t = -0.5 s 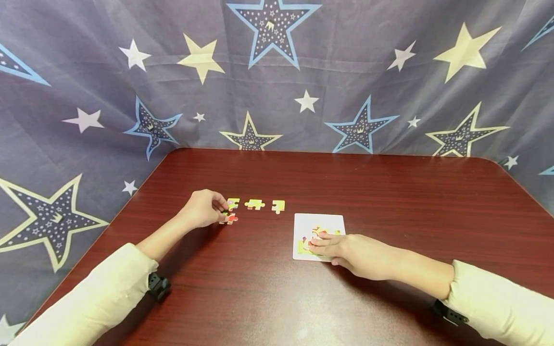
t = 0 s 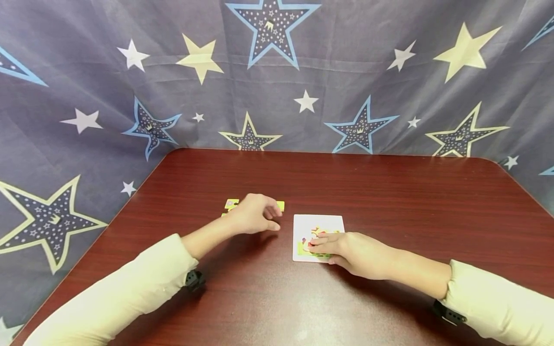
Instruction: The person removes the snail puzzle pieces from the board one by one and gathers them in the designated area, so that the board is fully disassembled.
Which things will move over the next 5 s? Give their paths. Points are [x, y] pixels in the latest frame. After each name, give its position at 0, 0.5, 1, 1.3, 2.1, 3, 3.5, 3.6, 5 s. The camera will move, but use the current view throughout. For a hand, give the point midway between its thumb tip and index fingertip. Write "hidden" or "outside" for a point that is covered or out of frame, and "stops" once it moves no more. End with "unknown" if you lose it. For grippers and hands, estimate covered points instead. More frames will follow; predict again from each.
multicolored puzzle center piece: [317, 234] [317, 234] [318, 235] [318, 233] [307, 225] [269, 229] [253, 222] stops
left hand: [274, 222] [307, 233] [312, 231] [313, 227] [302, 218] [264, 220] [246, 214] [246, 215] [308, 229]
right hand: [314, 253] [322, 254] [325, 255] stops

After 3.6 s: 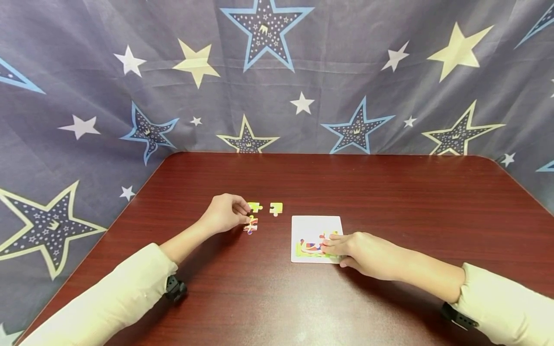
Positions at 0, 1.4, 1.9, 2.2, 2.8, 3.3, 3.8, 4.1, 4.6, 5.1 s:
green and white puzzle edge piece with red tab: [332, 235] [332, 235] [332, 235] [331, 236] [331, 237] [332, 235] [329, 221] [313, 221] [288, 221] [271, 221]
left hand: [244, 217] [305, 230] [319, 240] [320, 241] [319, 239] [322, 231] [318, 215] [304, 214] [279, 215] [263, 217]
right hand: [325, 254] [325, 254] [326, 255] [327, 255] [331, 264] [329, 264] [329, 264] [328, 264] [325, 266] [323, 259]

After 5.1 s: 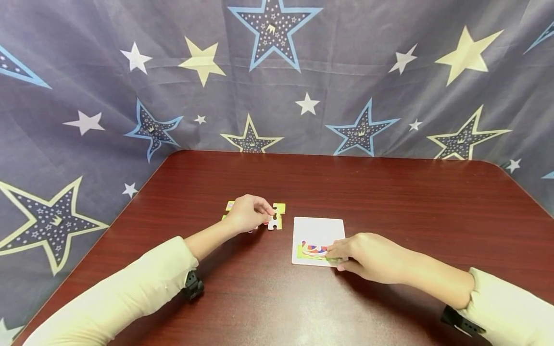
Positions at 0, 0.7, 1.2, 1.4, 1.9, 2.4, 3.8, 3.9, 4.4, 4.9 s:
green puzzle corner piece with snail neck: [304, 251] [304, 251] [304, 251] [304, 251] [304, 252] [302, 250] [264, 248] [259, 246] [231, 242] [225, 238]
left hand: [266, 217] [269, 223] [270, 224] [273, 223] [298, 247] [297, 248] [258, 239] [252, 238] [225, 233] [219, 234]
right hand: [327, 262] [319, 254] [319, 253] unknown

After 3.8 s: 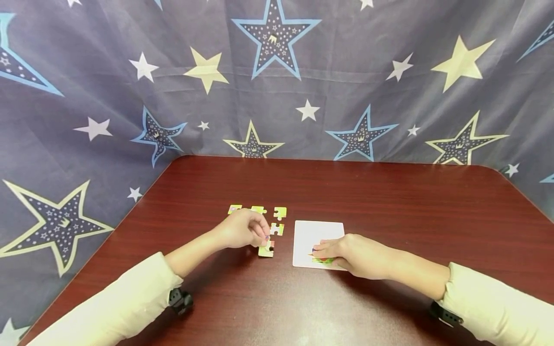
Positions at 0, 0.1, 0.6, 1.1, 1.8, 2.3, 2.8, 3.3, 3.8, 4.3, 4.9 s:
green puzzle corner piece with snail neck: [266, 249] [260, 247] [233, 243] [227, 240] stops
left hand: [260, 241] [254, 240] [228, 236] [222, 236] [220, 235] [256, 226] [299, 239] [310, 255] [313, 254] stops
right hand: [314, 258] [314, 258] [315, 257] [316, 257] [316, 257] [317, 258] [329, 258] stops

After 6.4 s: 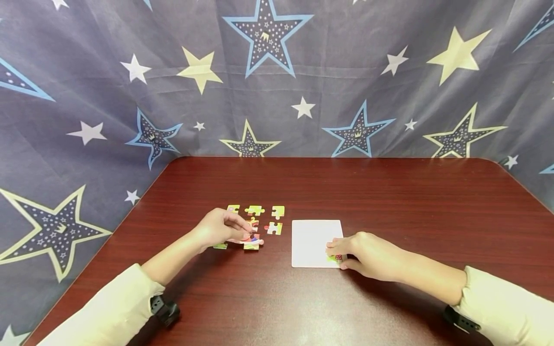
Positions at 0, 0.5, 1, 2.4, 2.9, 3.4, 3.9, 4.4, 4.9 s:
green puzzle corner piece with pink markings: [334, 255] [334, 255] [334, 255] [335, 254] [336, 254] [335, 254] [336, 252] [335, 251] [305, 245]
left hand: [245, 234] [240, 237] [241, 243] [317, 251] [324, 255] [323, 250] [327, 249] [327, 244] [300, 237]

